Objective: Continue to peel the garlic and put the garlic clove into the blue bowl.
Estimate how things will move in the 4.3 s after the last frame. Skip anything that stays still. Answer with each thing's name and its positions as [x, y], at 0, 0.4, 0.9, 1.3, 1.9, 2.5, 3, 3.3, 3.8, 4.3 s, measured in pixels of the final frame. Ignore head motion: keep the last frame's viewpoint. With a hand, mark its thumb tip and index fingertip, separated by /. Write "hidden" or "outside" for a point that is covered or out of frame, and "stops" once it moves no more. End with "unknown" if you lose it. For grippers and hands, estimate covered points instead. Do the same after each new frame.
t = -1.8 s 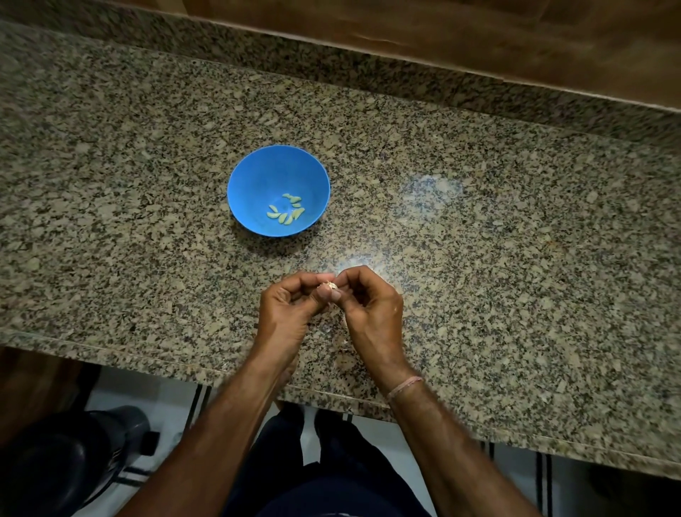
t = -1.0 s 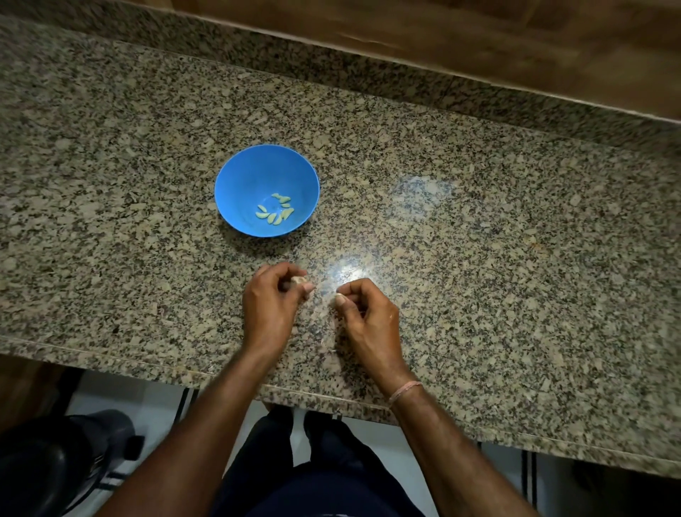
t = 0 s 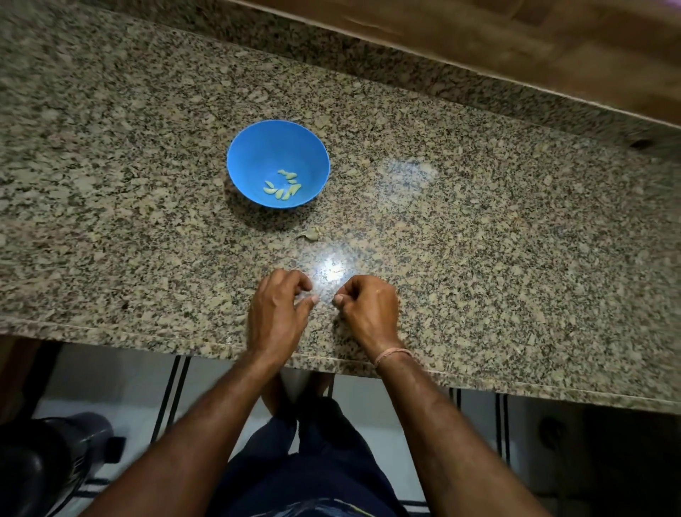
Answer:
garlic clove: [337, 300] [334, 289] [338, 283] [333, 283] [337, 285] [347, 289] [339, 287] stops
left hand: [315, 295]/[309, 289] [329, 288]/[333, 292] [334, 280]/[336, 287] [331, 280]/[333, 289] [332, 284]/[338, 298] [340, 284]/[335, 297] [331, 284]/[339, 301] [336, 282]/[331, 301] [328, 279]/[334, 299] [332, 278]/[338, 295]
right hand: [337, 294]/[339, 297] [334, 292]/[334, 294] [338, 287]/[338, 286] [335, 283]/[334, 289] [345, 278]/[347, 297] [351, 285]/[354, 306] [349, 283]/[349, 304] [347, 285]/[349, 302] [345, 280]/[345, 298] [346, 278]/[348, 294]

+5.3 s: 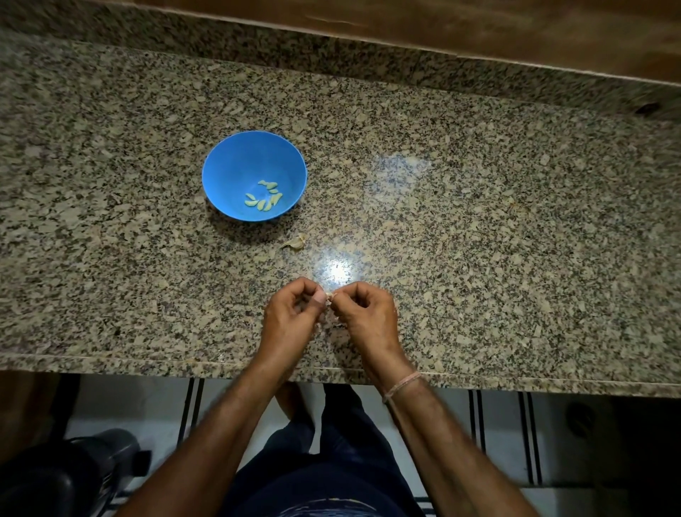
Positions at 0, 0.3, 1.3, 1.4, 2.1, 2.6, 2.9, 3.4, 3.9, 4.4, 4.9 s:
garlic clove: [328, 297] [331, 298] [328, 290] [327, 290] [330, 290] [337, 287] [330, 283] [333, 291] hidden hidden hidden
garlic skin pieces: hidden [337, 322] [337, 322] [337, 322] [337, 322] [337, 322] [337, 322] [337, 322] [337, 322] [337, 322] [328, 283]
left hand: [321, 291]/[324, 299] [323, 295]/[325, 305] [319, 284]/[321, 296] [320, 284]/[321, 297] [320, 290]/[319, 293] [328, 284]/[334, 274] [321, 275]/[324, 286] [327, 287]/[324, 276] [275, 294]/[275, 278] [308, 298]/[306, 278] [320, 283]/[322, 282]
right hand: [333, 296]/[334, 301] [335, 295]/[338, 304] [333, 290]/[332, 286] [330, 290]/[330, 287] [338, 285]/[337, 298] [345, 282]/[344, 300] [347, 291]/[341, 282] [338, 284]/[338, 291] [353, 313]/[359, 282] [343, 288]/[341, 266] [361, 305]/[359, 284]

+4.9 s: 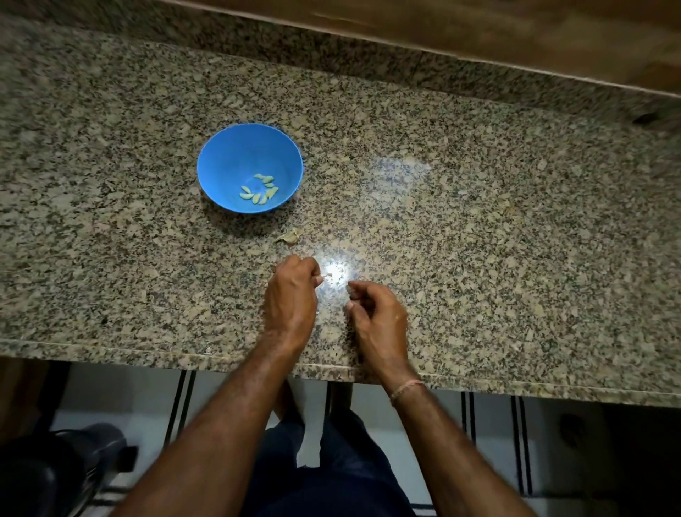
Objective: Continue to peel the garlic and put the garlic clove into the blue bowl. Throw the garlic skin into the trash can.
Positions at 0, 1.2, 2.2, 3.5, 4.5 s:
garlic skin pieces: [320, 278] [274, 312] outside outside hidden
left hand: [313, 278]/[314, 277] [275, 310]/[274, 311] outside outside outside
right hand: [352, 301]/[352, 280] [314, 300]/[310, 304] outside [24, 496]/[32, 495] outside

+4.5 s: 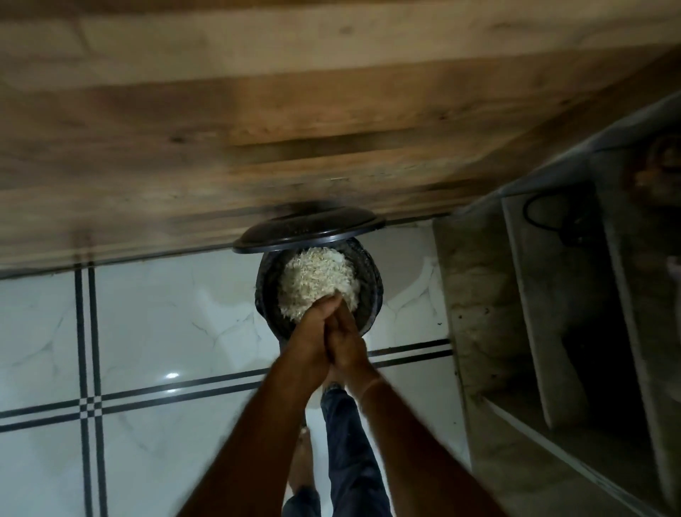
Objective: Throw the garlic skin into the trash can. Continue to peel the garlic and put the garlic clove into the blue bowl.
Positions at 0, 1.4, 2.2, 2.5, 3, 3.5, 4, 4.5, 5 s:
left hand: [339, 293]/[348, 296] outside unknown
right hand: [332, 289]/[328, 290] outside outside outside unknown

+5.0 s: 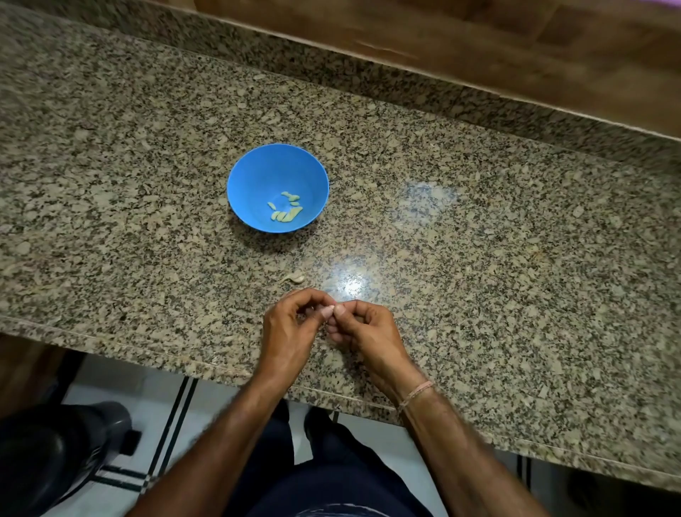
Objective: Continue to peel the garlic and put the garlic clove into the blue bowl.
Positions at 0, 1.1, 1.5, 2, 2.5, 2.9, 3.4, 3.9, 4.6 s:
garlic clove: [335, 308] [319, 327] [322, 333] [313, 324] [313, 318] [313, 321] [320, 323] [317, 325] [326, 330]
left hand: [329, 307]/[331, 303] [304, 318]/[299, 312] [298, 327]/[289, 314] [309, 322]/[309, 323] [309, 314]/[309, 318] [311, 324]/[310, 332] [314, 322]/[313, 332] [313, 320]/[309, 329] [299, 322]/[293, 326]
right hand: [336, 311]/[330, 314] [322, 323]/[323, 326] [323, 327]/[323, 331] [313, 329]/[311, 329] [315, 320]/[312, 327] [321, 320]/[321, 328] [324, 323]/[323, 331] [317, 333]/[315, 332] [330, 326]/[329, 330]

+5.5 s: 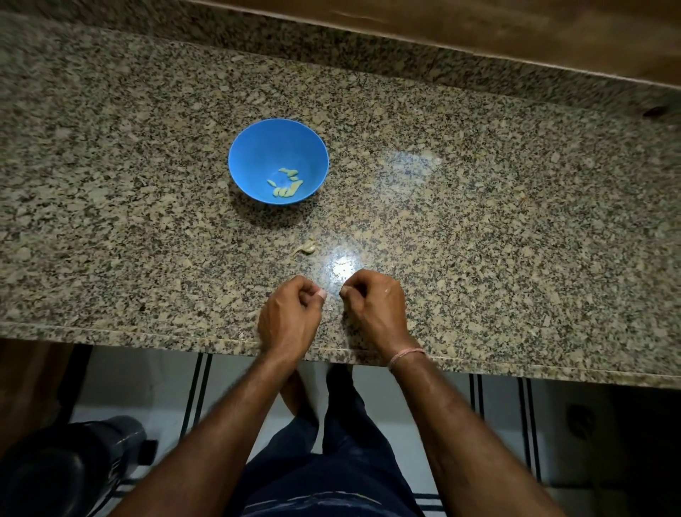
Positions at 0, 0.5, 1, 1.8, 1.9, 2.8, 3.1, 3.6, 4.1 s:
left hand: [323, 288]/[317, 293] [335, 280]/[333, 292] [335, 278]/[332, 296] [332, 279]/[328, 286] [332, 279]/[330, 292] [338, 282]/[341, 302] [339, 275]/[334, 283] [336, 278]/[337, 284] [336, 281]/[340, 291]

